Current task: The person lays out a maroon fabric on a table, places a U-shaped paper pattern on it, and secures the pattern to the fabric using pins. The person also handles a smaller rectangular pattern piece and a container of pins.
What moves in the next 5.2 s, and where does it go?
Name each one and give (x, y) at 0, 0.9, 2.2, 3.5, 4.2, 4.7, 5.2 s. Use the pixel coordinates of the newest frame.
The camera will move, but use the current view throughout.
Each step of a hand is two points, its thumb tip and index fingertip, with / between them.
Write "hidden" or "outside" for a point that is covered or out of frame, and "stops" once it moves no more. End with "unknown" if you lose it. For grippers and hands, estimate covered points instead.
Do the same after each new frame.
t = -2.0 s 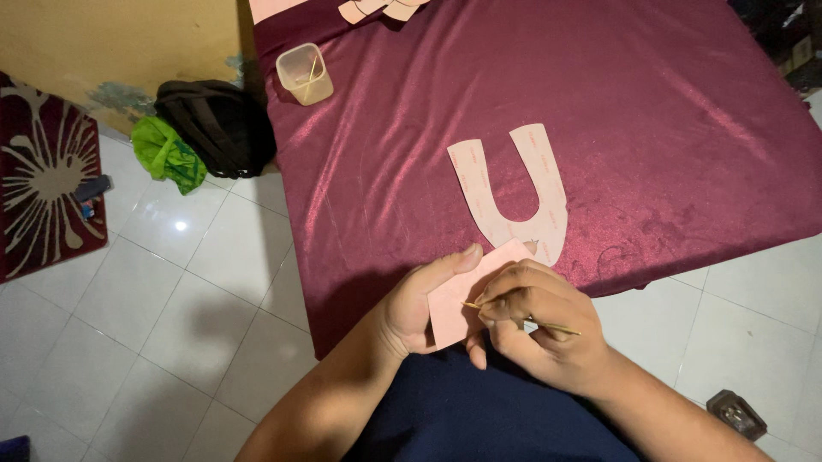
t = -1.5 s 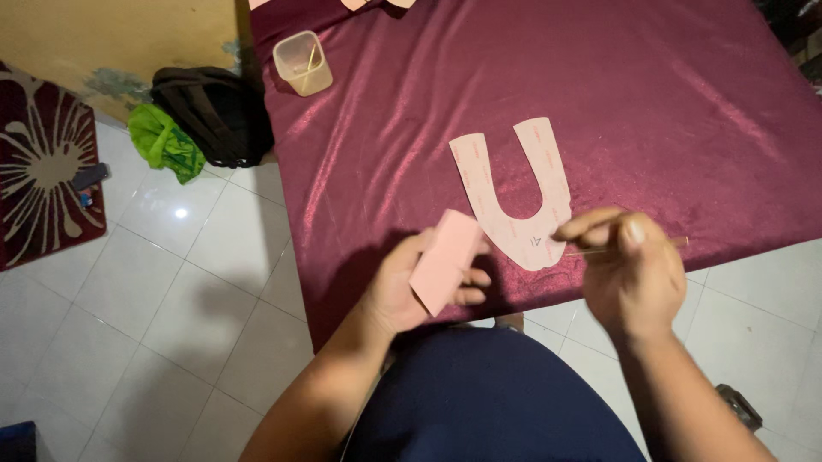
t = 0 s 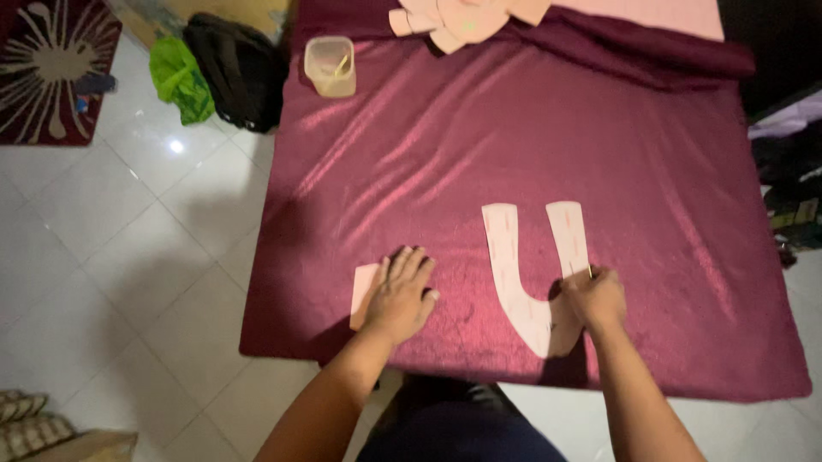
thin gold marking stick: (590, 271) (673, 141) (646, 91) hidden hidden hidden hidden
pale pink U-shaped pattern: (542, 314) (591, 176) (610, 97) stops
U-shaped pattern marked 40: hidden hidden hidden hidden (529, 23) (547, 74) (547, 74)
bunch of U-shaped patterns marked 38: (475, 18) (475, 18) (590, 40) outside stops
beige U-shaped pattern with circled number: hidden hidden hidden (468, 3) (543, 5) (645, 47) (606, 32)
stack of peach U-shaped patterns: hidden (408, 18) (408, 18) outside (445, 52) (519, 165) (519, 165)
left hand: (432, 290)/(425, 258) (422, 217)/(406, 185) (421, 226)/(405, 193) (422, 223)/(407, 189) stops
right hand: (564, 282)/(598, 272) (645, 145)/(649, 158) (621, 90)/(620, 92) (473, 3)/(461, 11) (522, 52)/(523, 44) (628, 89)/(622, 92) (519, 145)/(571, 126)

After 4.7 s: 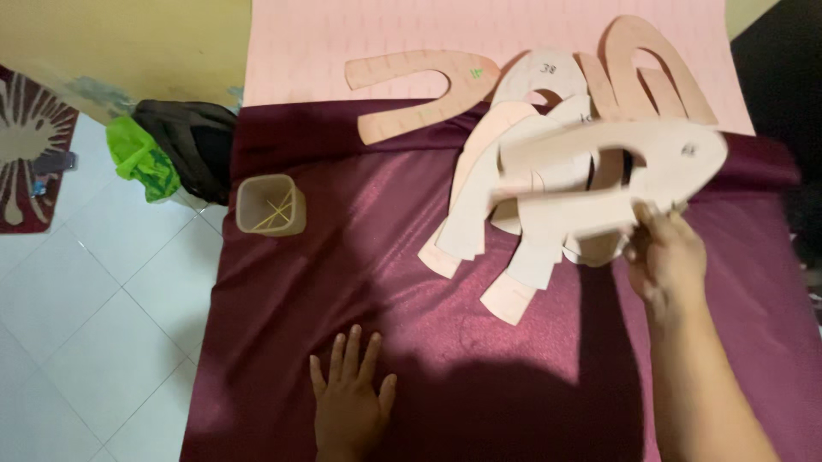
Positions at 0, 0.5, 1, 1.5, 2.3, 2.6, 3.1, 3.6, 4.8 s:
thin gold marking stick: hidden hidden hidden hidden (566, 454) (555, 443) (549, 443) (547, 442) outside
U-shaped pattern marked 40: (533, 160) (533, 160) (540, 261) outside outside outside outside outside outside
beige U-shaped pattern with circled number: (658, 160) (607, 140) hidden hidden hidden hidden hidden hidden hidden
left hand: (392, 376)/(374, 332) (393, 375)/(373, 333) (391, 373)/(377, 330) outside/(443, 440) outside outside/(421, 445) outside/(420, 452) outside/(420, 455) outside/(416, 457)
right hand: (640, 210)/(632, 208) (509, 268)/(571, 241) (583, 385)/(583, 393) outside (536, 460)/(546, 455) (528, 458)/(539, 445) (525, 460)/(537, 446) (526, 460)/(538, 449) outside/(544, 444)

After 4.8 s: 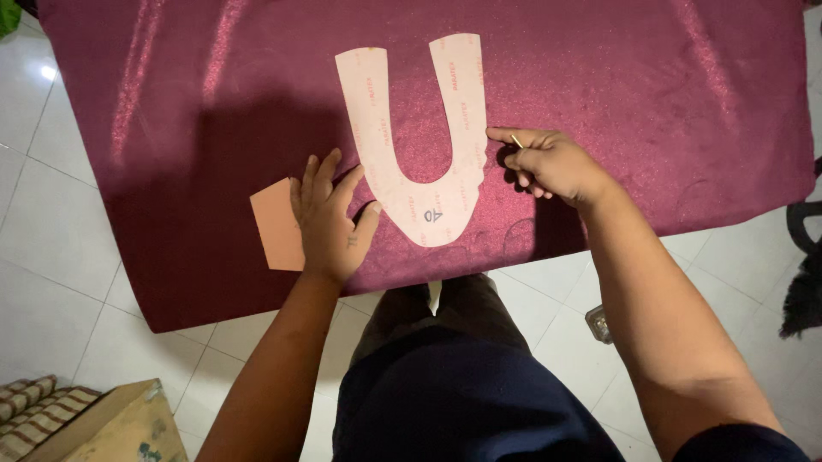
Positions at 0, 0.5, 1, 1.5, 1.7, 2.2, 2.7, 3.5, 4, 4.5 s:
thin gold marking stick: (516, 142) (513, 149) (509, 153) (506, 157) (505, 153) (507, 153) (510, 155) (513, 152) (515, 149) (517, 146)
left hand: (378, 207)/(359, 170) (377, 207)/(363, 167) (373, 200)/(360, 161) (361, 194)/(359, 160) (365, 193)/(361, 158) (372, 196)/(362, 156) (377, 198)/(363, 159) stops
right hand: (510, 159)/(491, 134) (506, 164)/(487, 133) (492, 179)/(488, 130) (483, 186)/(492, 124) (480, 185)/(492, 123) (482, 181)/(491, 124) (490, 176)/(490, 130) (495, 166)/(488, 131) (498, 163)/(491, 130) (502, 160)/(492, 132)

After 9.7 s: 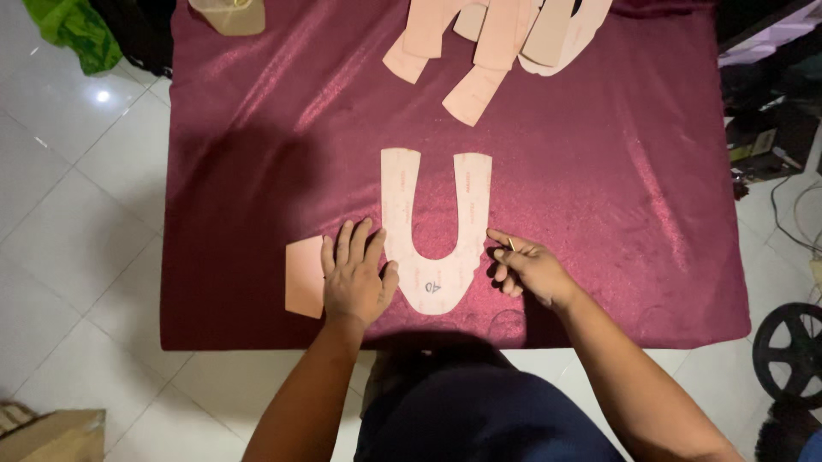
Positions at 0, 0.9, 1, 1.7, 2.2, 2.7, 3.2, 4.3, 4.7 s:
thin gold marking stick: (511, 244) (507, 254) (506, 255) (502, 255) (497, 258) (499, 261) (504, 262) (410, 239) (399, 260)
left hand: (394, 265)/(380, 231) (395, 264)/(381, 228) (397, 264)/(382, 228) (414, 309)/(392, 261) (414, 308)/(394, 261) (406, 296)/(391, 256) (400, 289)/(383, 247) (434, 297)/(423, 278) (433, 300)/(424, 287)
right hand: (499, 251)/(490, 233) (497, 264)/(485, 240) (496, 265)/(484, 239) (486, 273)/(497, 237) (486, 275)/(492, 240) (486, 276)/(494, 240) (495, 277)/(494, 243) (411, 248)/(413, 245) (399, 265)/(396, 260)

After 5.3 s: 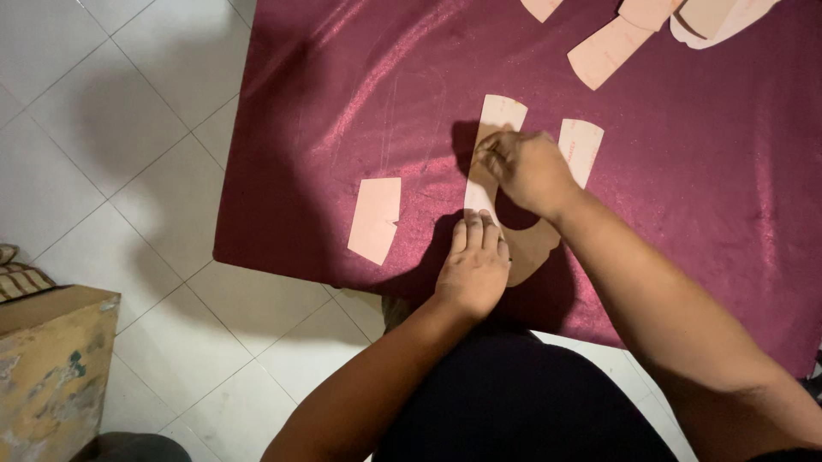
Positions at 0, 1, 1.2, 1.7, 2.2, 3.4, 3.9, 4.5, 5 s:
thin gold marking stick: (488, 149) (494, 100) (495, 95) (501, 80) (526, 97) (524, 142) (539, 111) (526, 143) (505, 210)
left hand: (497, 257)/(492, 233) (496, 220)/(487, 196) (495, 216)/(489, 193) (486, 205)/(488, 175) (476, 208)/(489, 161) (467, 208)/(491, 162) (474, 224)/(491, 163) (475, 225)/(491, 165) (469, 219)/(489, 163)
right hand: (476, 158)/(486, 155) (485, 102)/(491, 98) (485, 85)/(493, 84) (492, 72)/(498, 66) (521, 90)/(524, 85) (530, 152)/(527, 144) (546, 108)/(544, 105) (528, 151)/(529, 145) (518, 219)/(513, 210)

